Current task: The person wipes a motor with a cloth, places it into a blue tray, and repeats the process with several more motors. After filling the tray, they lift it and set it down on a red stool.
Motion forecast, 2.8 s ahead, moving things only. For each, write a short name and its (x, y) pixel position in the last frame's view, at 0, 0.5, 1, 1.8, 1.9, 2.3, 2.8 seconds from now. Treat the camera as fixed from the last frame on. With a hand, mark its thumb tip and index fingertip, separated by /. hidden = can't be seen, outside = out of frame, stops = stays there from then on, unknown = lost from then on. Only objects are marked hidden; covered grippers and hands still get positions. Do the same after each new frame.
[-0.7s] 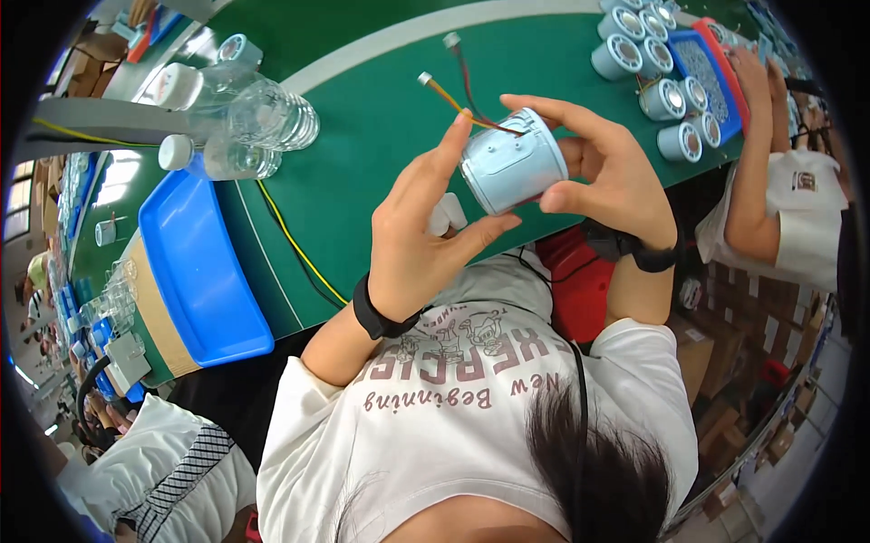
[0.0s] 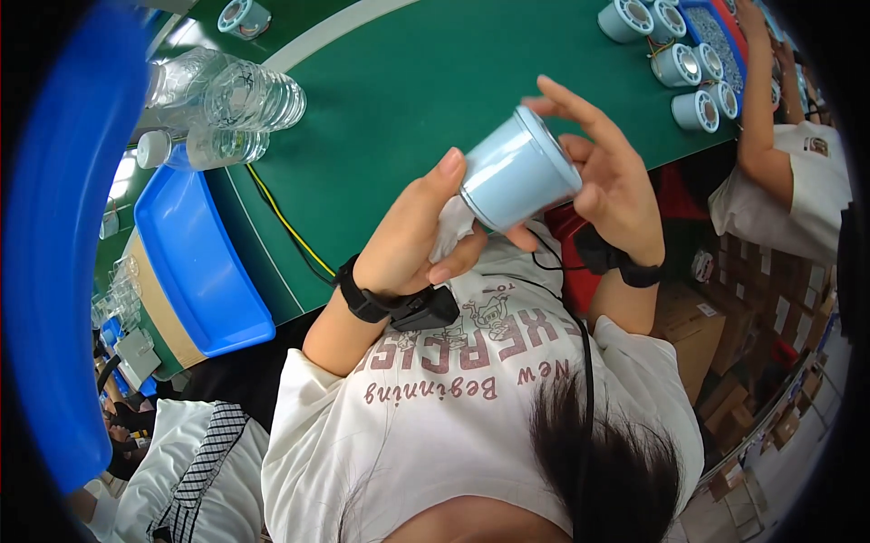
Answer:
light blue cylindrical motor: (519, 170) (655, 74) (652, 53) stops
white wiping cloth: (453, 228) (292, 187) (462, 72) (400, 155) (368, 199) (431, 207) (402, 137)
blue plastic tray: (57, 231) (57, 231) outside (581, 24) (586, 56) (517, 88) (503, 92)
left hand: (439, 141)/(515, 176) (143, 326)/(199, 42) outside (367, 108)/(401, 73) (334, 141)/(353, 100) (447, 172)/(413, 137) (418, 115)/(392, 78)
right hand: (594, 174)/(545, 99) (645, 71)/(662, 75) (649, 61)/(671, 70) (736, 152)/(736, 122) (715, 194)/(725, 162) (602, 232)/(610, 199) (638, 57)/(635, 26)

